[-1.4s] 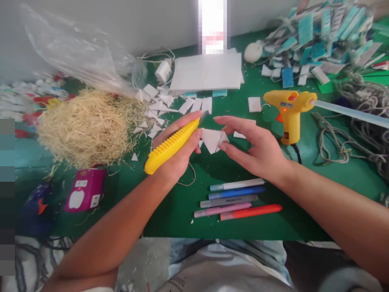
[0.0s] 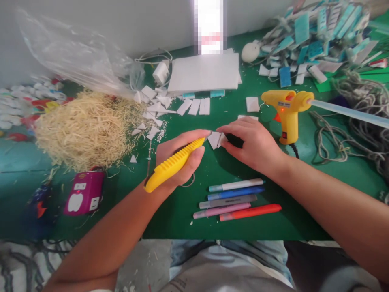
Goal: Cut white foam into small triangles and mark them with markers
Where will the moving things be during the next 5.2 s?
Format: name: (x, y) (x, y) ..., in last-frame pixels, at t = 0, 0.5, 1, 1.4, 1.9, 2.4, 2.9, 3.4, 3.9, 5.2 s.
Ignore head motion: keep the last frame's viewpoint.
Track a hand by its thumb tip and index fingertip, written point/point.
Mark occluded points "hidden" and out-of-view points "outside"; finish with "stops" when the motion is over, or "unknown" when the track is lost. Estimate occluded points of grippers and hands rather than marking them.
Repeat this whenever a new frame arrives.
yellow utility knife: (176, 163) (189, 164) (192, 162) (194, 166) (194, 170) (189, 174) (188, 169) (192, 167) (187, 174) (182, 165)
left hand: (205, 145)/(210, 135) (213, 151)/(216, 142) (216, 148)/(220, 141) (217, 150)/(221, 146) (217, 153)/(222, 147) (212, 154)/(218, 153) (211, 150)/(215, 145) (214, 151)/(216, 146) (209, 153)/(213, 152) (210, 150)/(210, 146)
right hand: (224, 139)/(214, 134) (225, 140)/(220, 141) (225, 140)/(219, 139) (222, 145)/(211, 142) (220, 146)/(212, 142) (220, 144)/(213, 142) (220, 145)/(214, 141) (219, 145)/(213, 141) (219, 145)/(213, 142) (216, 147)/(213, 144)

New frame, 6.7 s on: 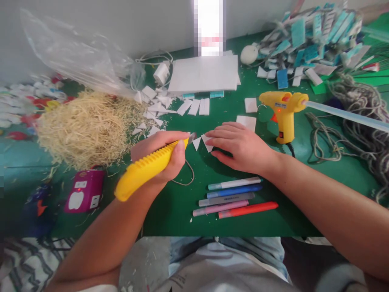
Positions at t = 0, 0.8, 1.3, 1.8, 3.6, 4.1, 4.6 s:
yellow utility knife: (152, 165) (191, 197) (184, 157) (165, 144) (138, 150) (156, 161) hidden
white foam wedge: (208, 142) (221, 144) (221, 144) (217, 139) (196, 120) stops
small white foam triangle: (197, 144) (173, 122) stops
white foam square: (246, 125) (246, 125) (246, 125) (246, 125) (208, 150) (215, 147) (216, 145)
left hand: (182, 139)/(188, 136) (215, 167)/(210, 165) (201, 143)/(194, 136) (180, 132)/(177, 121) (156, 130)/(155, 122) (177, 145)/(176, 134) unknown
right hand: (213, 150)/(205, 147) (244, 122)/(226, 108) (235, 128)/(223, 124) (216, 162)/(215, 160) (214, 160)/(202, 144) (219, 152)/(219, 140) (222, 149)/(216, 136)

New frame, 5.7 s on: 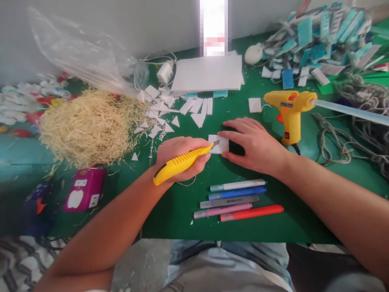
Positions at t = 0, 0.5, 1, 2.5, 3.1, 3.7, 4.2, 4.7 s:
yellow utility knife: (184, 162) (184, 162) (175, 168) (179, 166) (183, 166) (179, 173) (166, 182) (168, 173)
left hand: (208, 150)/(208, 146) (208, 150)/(210, 146) (201, 152)/(207, 153) (205, 152)/(205, 148) (212, 153)/(208, 148) (205, 156)/(210, 156) (195, 161)/(204, 161) (195, 157)/(201, 153)

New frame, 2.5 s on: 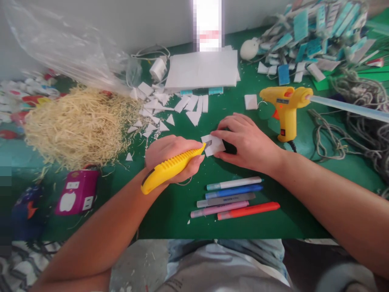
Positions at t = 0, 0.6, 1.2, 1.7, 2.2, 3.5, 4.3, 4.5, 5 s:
yellow utility knife: (174, 166) (177, 166) (174, 174) (159, 184) (161, 175) (161, 172) (178, 165) (179, 166) (181, 168)
left hand: (200, 152)/(201, 148) (207, 153)/(203, 148) (200, 156)/(205, 155) (190, 161)/(199, 161) (190, 157)/(195, 153) (189, 153)/(193, 149) (213, 157)/(204, 145) (215, 158)/(206, 146) (217, 158)/(205, 149)
right hand: (216, 150)/(209, 139) (218, 149)/(209, 139) (219, 148)/(209, 139) (223, 147)/(210, 138) (217, 153)/(205, 134) (227, 149)/(205, 139) (218, 148)/(210, 137) stops

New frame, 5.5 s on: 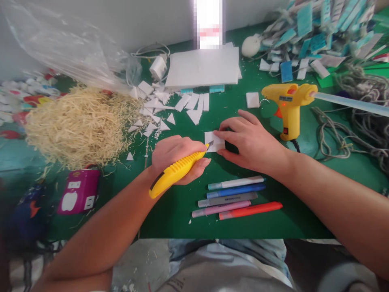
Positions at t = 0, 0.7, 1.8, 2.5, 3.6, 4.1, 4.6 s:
yellow utility knife: (178, 171) (163, 184) (159, 173) (177, 160) (183, 162) (186, 165) (188, 161)
left hand: (208, 156)/(205, 152) (192, 161)/(198, 162) (189, 155)/(191, 147) (212, 158)/(202, 141) (218, 161)/(209, 144) (220, 160)/(211, 147) (226, 150)/(212, 143)
right hand: (221, 146)/(212, 138) (223, 147)/(211, 139) (224, 148)/(210, 128) (228, 148)/(209, 129) (221, 147)/(213, 137) stops

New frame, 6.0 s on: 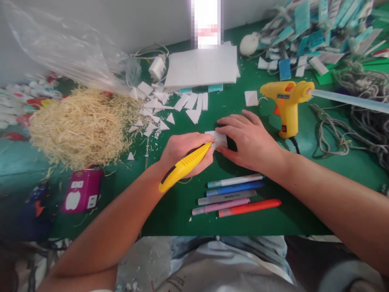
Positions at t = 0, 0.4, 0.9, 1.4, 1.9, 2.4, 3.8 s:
yellow utility knife: (185, 166) (184, 168) (177, 166) (174, 169) (177, 171) (176, 166) (176, 173)

